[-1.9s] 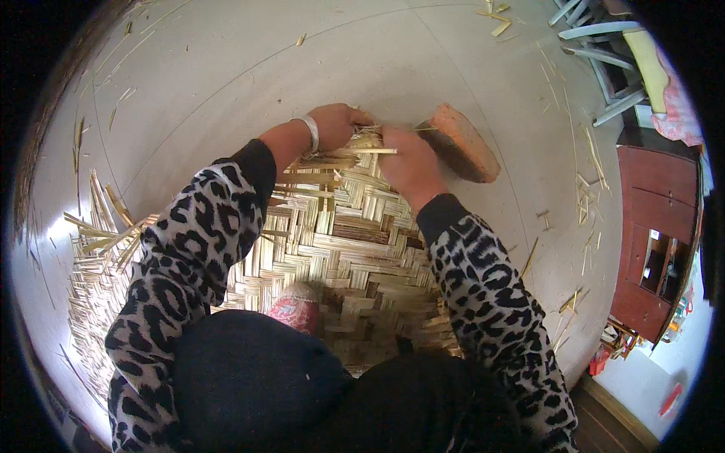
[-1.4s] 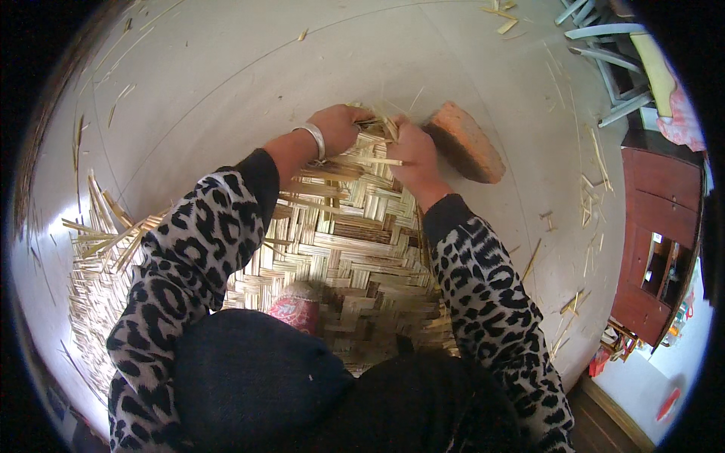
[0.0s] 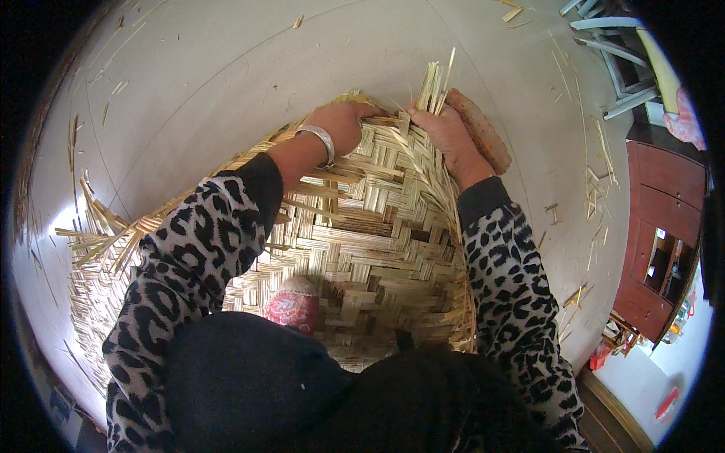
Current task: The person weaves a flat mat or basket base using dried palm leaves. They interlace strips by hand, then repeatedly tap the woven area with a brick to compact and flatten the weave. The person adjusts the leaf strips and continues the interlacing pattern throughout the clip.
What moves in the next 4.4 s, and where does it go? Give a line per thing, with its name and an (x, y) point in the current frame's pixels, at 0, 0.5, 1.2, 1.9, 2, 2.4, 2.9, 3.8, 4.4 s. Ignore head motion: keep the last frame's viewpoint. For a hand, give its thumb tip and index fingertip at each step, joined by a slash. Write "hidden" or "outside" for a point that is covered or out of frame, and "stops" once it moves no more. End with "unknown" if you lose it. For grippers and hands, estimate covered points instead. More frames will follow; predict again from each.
left hand: (354, 126)/(373, 114) (353, 122)/(373, 112) (368, 119)/(372, 108) (369, 112)/(367, 104) (369, 107)/(365, 101) (374, 112)/(367, 108) (378, 132)/(374, 110) (383, 135)/(377, 112) (368, 127)/(379, 113)
right hand: (407, 109)/(405, 110) (400, 121)/(415, 102) (406, 126)/(416, 113) (402, 126)/(413, 111) (401, 126)/(415, 106) (391, 131)/(404, 109) (400, 122)/(417, 97) (396, 129)/(407, 108) (400, 125)/(414, 99)

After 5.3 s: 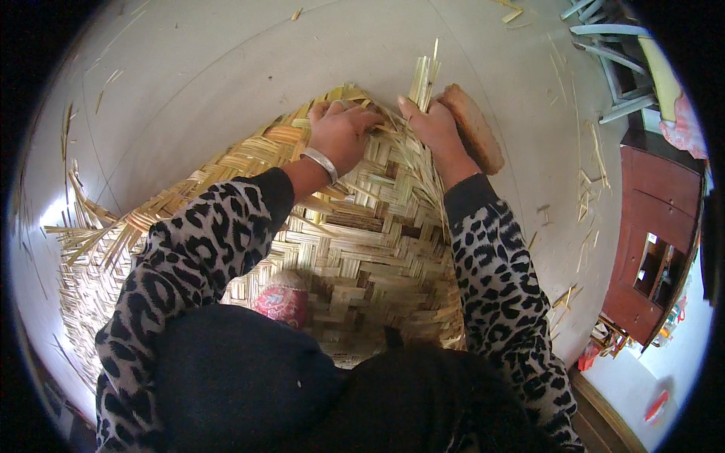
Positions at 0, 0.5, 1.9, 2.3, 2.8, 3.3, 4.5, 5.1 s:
woven palm-leaf mat: (328, 243) (329, 245) (314, 247) stops
left hand: (359, 132)/(376, 119) (349, 164)/(366, 144) (308, 222)/(329, 146) (303, 200)/(339, 162) (312, 169)/(332, 145) (289, 117)/(305, 114) (309, 186)/(335, 155) (326, 183)/(362, 165)
right hand: (398, 98)/(408, 107) (359, 125)/(387, 130) (353, 158)/(358, 124) (355, 154)/(356, 122) (365, 152)/(361, 119) (364, 151)/(357, 127) (338, 196)/(350, 149) (376, 203)/(380, 158)

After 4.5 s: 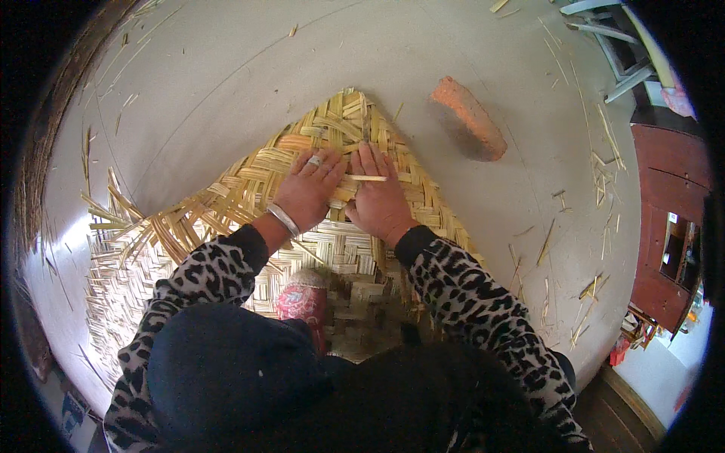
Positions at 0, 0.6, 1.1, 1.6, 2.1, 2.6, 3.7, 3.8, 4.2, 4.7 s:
left hand: (321, 191)/(343, 159) (337, 186)/(368, 166) (334, 192)/(358, 174) (332, 222)/(353, 174) (340, 161)/(346, 126) (347, 149)/(346, 131) (365, 125)/(354, 107) (367, 125)/(355, 105) (364, 123)/(356, 102) (364, 121)/(355, 109)
right hand: (350, 198)/(357, 152) (387, 201)/(386, 158) (406, 191)/(391, 155) (357, 215)/(378, 167) (357, 215)/(377, 167) (350, 219)/(364, 176) (360, 216)/(380, 185) (360, 212)/(381, 183) (369, 194)/(382, 187) (377, 193)/(387, 188)

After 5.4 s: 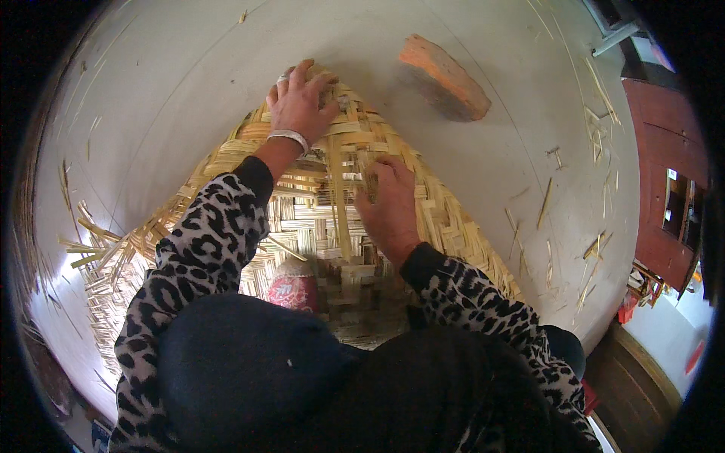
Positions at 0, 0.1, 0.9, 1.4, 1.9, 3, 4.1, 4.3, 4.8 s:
orange-red brick: (444, 78) (444, 78) (444, 78) (444, 78) (444, 78) (331, 115) (316, 41) (320, 85) (371, 117)
left hand: (335, 104)/(328, 81) (339, 108)/(339, 82) (341, 112)/(335, 80) (340, 111)/(344, 90) (358, 203)/(383, 167) (359, 202)/(375, 181) (365, 202)/(384, 176) (363, 201)/(382, 178) (361, 196)/(380, 175)
right hand: (361, 192)/(371, 171) (361, 193)/(369, 174) (365, 191)/(370, 172) (363, 200)/(360, 178) (374, 195)/(365, 181) (343, 137)/(344, 81) (328, 72)/(342, 17) (337, 108)/(346, 48) (376, 141)/(394, 88)

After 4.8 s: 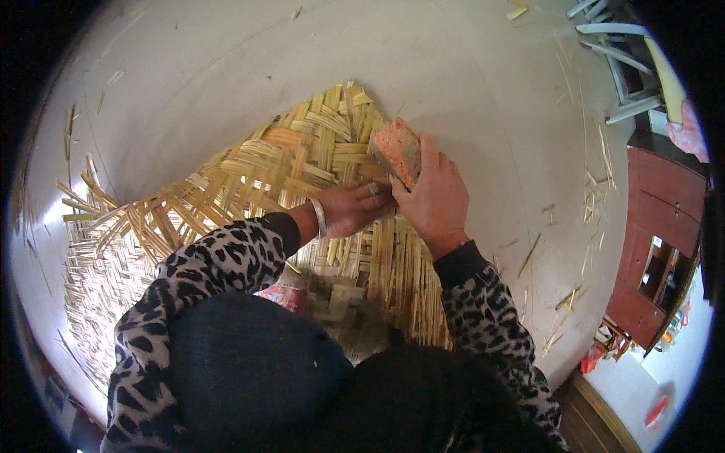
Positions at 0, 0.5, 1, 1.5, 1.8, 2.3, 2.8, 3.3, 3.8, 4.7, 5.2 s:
orange-red brick: (399, 152) (346, 125) (382, 126) (400, 158) (403, 149) (400, 150) (416, 158) (441, 173) (443, 164) (268, 157) (195, 139)
woven palm-leaf mat: (310, 250) (310, 250) (310, 250) (310, 250) (310, 250) (310, 250) (310, 250) (310, 250) (240, 271) (243, 271) (234, 273)
left hand: (365, 220)/(388, 205) (362, 223)/(381, 210) (364, 221)/(384, 208) (349, 216)/(378, 202) (339, 223)/(362, 190) (366, 227)/(377, 189) unknown
right hand: (398, 176)/(427, 129) (361, 154)/(369, 102) (386, 159)/(409, 109) (409, 192)/(429, 159) (408, 178)/(427, 152) (406, 177)/(424, 155) (423, 179)/(424, 144) (443, 190)/(459, 157) (444, 181)/(464, 158) (289, 164)/(270, 140) (218, 157)/(191, 128)

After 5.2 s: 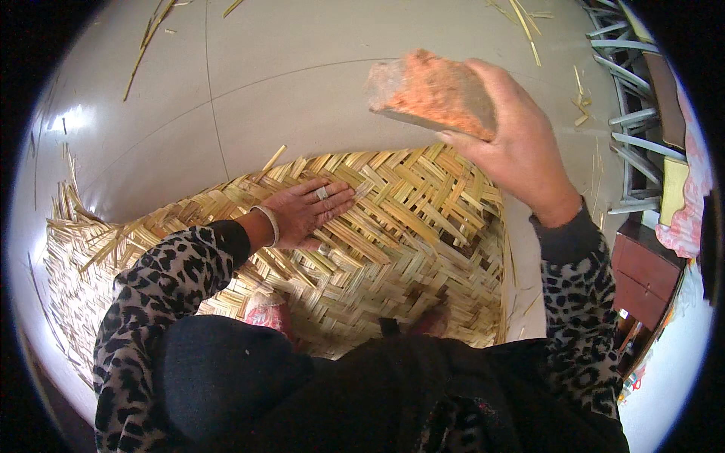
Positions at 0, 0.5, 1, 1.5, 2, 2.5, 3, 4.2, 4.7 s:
orange-red brick: (432, 96) (349, 103) (277, 132) (267, 150) (279, 151) (280, 147) (215, 210) (144, 207) (158, 232)
woven palm-leaf mat: (306, 277) (306, 277) (306, 277) (306, 277) (208, 284) (198, 287) (198, 328) stops
left hand: (322, 248)/(352, 201) (324, 247)/(354, 202) (327, 251)/(360, 204) (351, 267)/(358, 222) (135, 147)/(130, 135) (154, 207)/(163, 180) (193, 292)/(201, 255) (203, 288)/(215, 259) (202, 290)/(217, 265)
right hand: (445, 132)/(456, 84) (377, 136)/(372, 89) (303, 156)/(293, 113) (287, 166)/(275, 120) (296, 169)/(283, 118) (291, 163)/(290, 114) (232, 227)/(216, 178) (180, 222)/(142, 177) (182, 222)/(165, 202)

